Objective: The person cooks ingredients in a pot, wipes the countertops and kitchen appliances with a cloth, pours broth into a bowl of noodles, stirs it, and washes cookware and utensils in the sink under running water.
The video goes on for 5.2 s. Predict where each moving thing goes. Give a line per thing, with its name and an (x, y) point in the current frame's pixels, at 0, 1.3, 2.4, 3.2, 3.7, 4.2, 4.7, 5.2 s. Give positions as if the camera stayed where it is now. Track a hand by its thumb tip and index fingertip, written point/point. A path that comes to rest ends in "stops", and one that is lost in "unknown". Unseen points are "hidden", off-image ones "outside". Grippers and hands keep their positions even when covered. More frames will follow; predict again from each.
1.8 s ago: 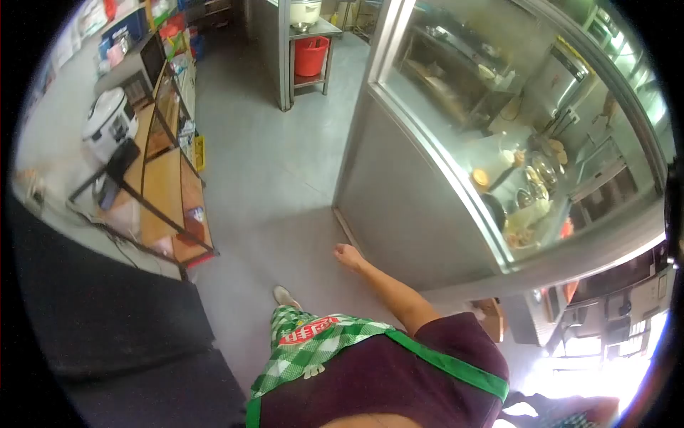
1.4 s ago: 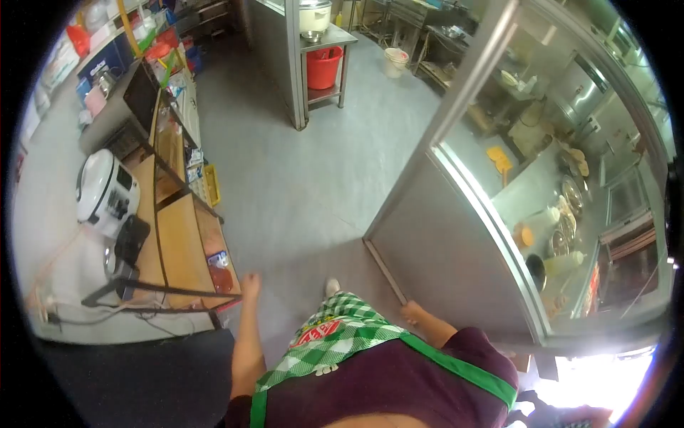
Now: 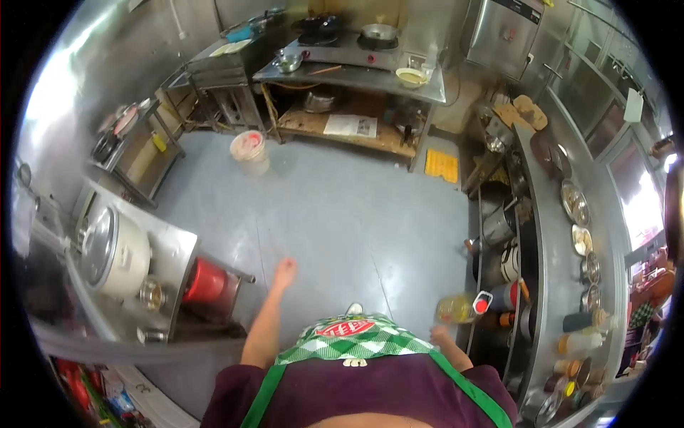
wooden chopsticks: (325, 70) (325, 70) (326, 70) (369, 35) (379, 20) (381, 21) (377, 23) (387, 23)
left hand: (291, 265)/(290, 264) (350, 70)/(350, 73) (328, 67)/(328, 66) (366, 32)/(366, 32) (370, 37)/(373, 42) (369, 57)/(372, 60) stops
right hand: (429, 337)/(433, 333) (394, 43)/(393, 49) (376, 31)/(377, 33) (379, 26)/(378, 25) (384, 20)/(383, 20) (381, 18)/(382, 20) (378, 22)/(377, 23) (387, 20)/(388, 23)

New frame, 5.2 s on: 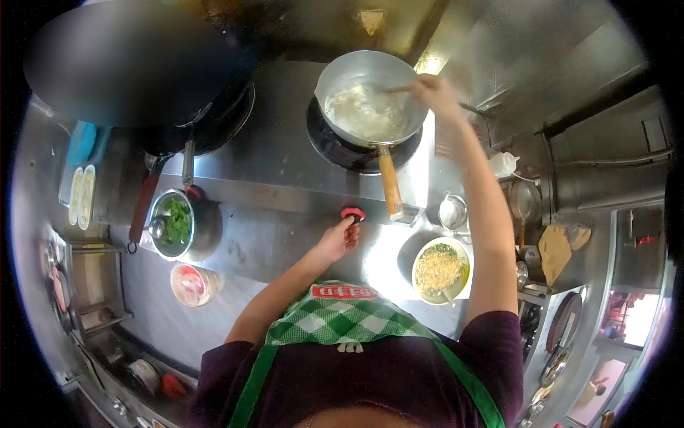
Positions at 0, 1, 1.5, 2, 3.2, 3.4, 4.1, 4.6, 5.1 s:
wooden chopsticks: (411, 89) (395, 135) (472, 140) (481, 207) (467, 199) (467, 200) (469, 210) (409, 153) (403, 93)
left hand: (351, 218)/(354, 227) (354, 220)/(354, 226) (355, 219)/(355, 225) (370, 203)/(389, 221) (403, 186)/(403, 188) (401, 186)/(401, 190) (370, 190)/(385, 201) (357, 203)/(373, 214) (265, 236)/(279, 235)
right hand: (413, 82)/(412, 83) (396, 130)/(392, 124) (492, 151)/(485, 143) (505, 231)/(498, 222) (495, 222)/(487, 215) (494, 223)/(486, 215) (493, 230)/(486, 222) (405, 149)/(402, 142) (405, 94)/(405, 89)

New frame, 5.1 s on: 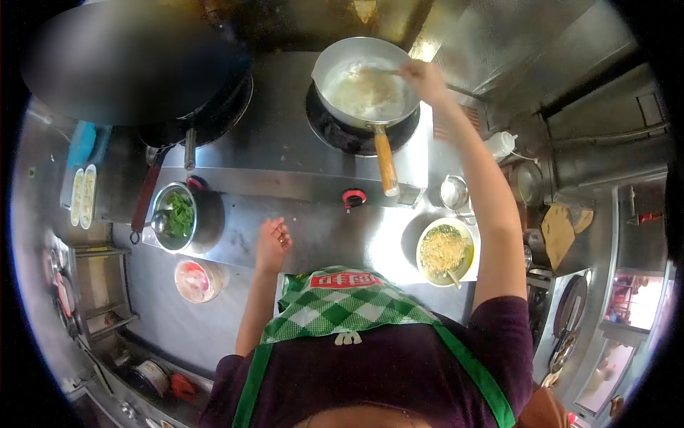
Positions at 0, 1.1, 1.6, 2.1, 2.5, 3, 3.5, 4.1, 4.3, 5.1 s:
wooden chopsticks: (398, 72) (389, 102) (473, 149) (476, 158) (473, 172) (508, 222) (497, 242) (348, 273) (335, 277) (423, 406)
left hand: (268, 221)/(281, 220) (276, 216)/(289, 217) (281, 214)/(293, 215) (271, 218)/(281, 217) (327, 226)/(323, 225) (355, 214)/(349, 214) (290, 252)/(289, 251) (202, 307)/(201, 307) (240, 312)/(241, 316) (306, 300)/(303, 302)
right hand: (401, 75)/(401, 70) (402, 104)/(399, 101) (505, 159)/(493, 152) (505, 173)/(496, 165) (509, 199)/(498, 189) (533, 251)/(527, 241) (520, 269)/(513, 259) (391, 289)/(380, 286) (379, 297)/(371, 289) (433, 414)/(429, 407)

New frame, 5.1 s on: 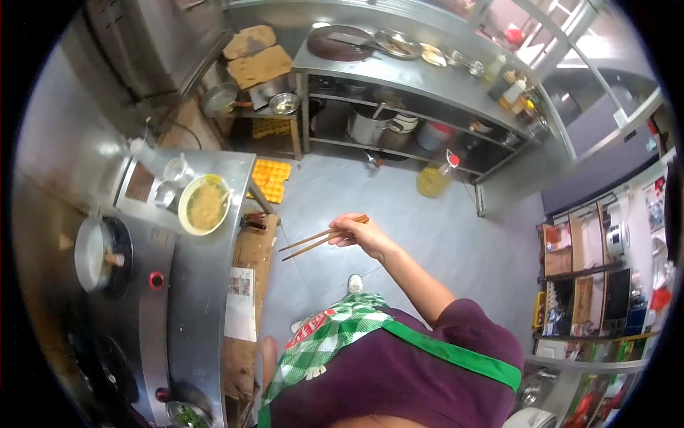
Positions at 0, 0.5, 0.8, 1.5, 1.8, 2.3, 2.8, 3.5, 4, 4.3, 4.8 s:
wooden chopsticks: (324, 236) (375, 191) (330, 191) (185, 257) (164, 284) (165, 292) (174, 284) (262, 251) (282, 267) (313, 297) (402, 365)
beige wiping cloth: hidden hidden hidden hidden hidden hidden hidden hidden (412, 119) (367, 150) (223, 262)
left hand: (272, 334)/(276, 336) (287, 287)/(289, 288) (281, 251)/(287, 253) (195, 242)/(198, 250) (168, 278)/(162, 287) (159, 278)/(162, 289) (182, 277)/(184, 290) (274, 246)/(277, 252) (297, 263)/(298, 271) (324, 291)/(330, 294) (396, 361)/(396, 359)
right hand: (340, 222)/(333, 226) (396, 179)/(388, 183) (342, 188)/(337, 192) (365, 123)/(362, 117) (331, 141)/(326, 136) (348, 185)/(347, 183) (398, 125)/(400, 127) (385, 108)/(389, 109) (410, 120)/(410, 121) (371, 169)/(362, 172) (218, 254)/(209, 245)

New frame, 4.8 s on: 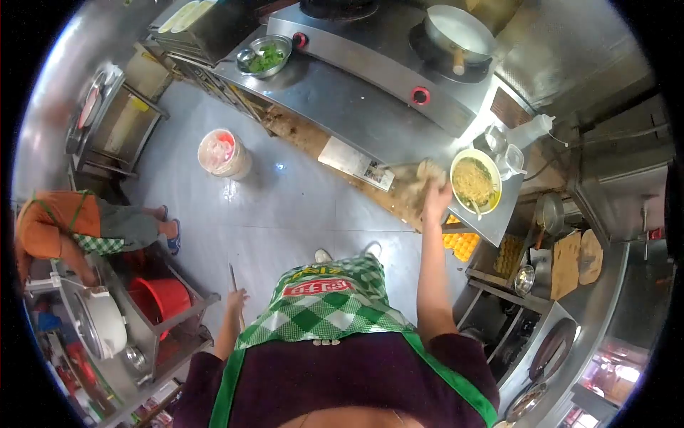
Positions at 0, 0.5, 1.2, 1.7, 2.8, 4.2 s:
wooden chopsticks: (236, 293) (243, 247) (215, 116) (238, 77) (184, 174) (207, 160)
beige wiping cloth: (420, 184) (411, 125) (312, 84) (375, 112) (314, 68) (390, 19)
left hand: (243, 290)/(245, 291) (248, 251)/(250, 254) (223, 110)/(226, 115) (245, 67)/(245, 72) (184, 156)/(192, 166) (216, 157)/(219, 163)
right hand: (430, 183)/(441, 176) (395, 121)/(415, 112) (304, 93)/(306, 80) (368, 106)/(384, 98) (321, 66)/(328, 59) (376, 13)/(383, 5)

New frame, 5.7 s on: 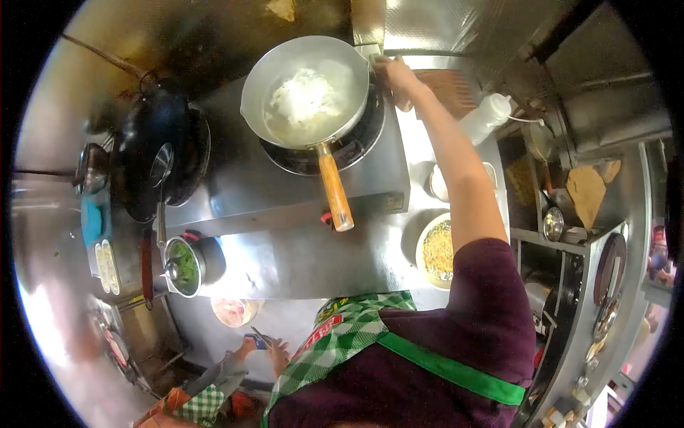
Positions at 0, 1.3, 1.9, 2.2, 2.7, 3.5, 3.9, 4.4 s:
wooden chopsticks: (267, 341) (275, 333) (278, 330) (277, 326) (267, 323) (252, 334) (287, 324) (294, 345)
beige wiping cloth: (389, 81) (411, 136) (411, 142) (416, 141) (431, 244) (408, 283) (499, 278) (498, 187)
left hand: (274, 339)/(281, 340) (282, 331)/(288, 331) (284, 330)/(290, 330) (281, 324)/(289, 323) (274, 323)/(277, 324) (259, 336)/(263, 335) (295, 329)/(297, 327) (312, 356)/(305, 349)
right hand: (384, 77)/(372, 67) (408, 139)/(403, 119) (409, 136)/(406, 124) (420, 131)/(417, 116) (449, 253)/(453, 216) (404, 296)/(405, 286) (489, 289)/(502, 278) (493, 195)/(499, 179)

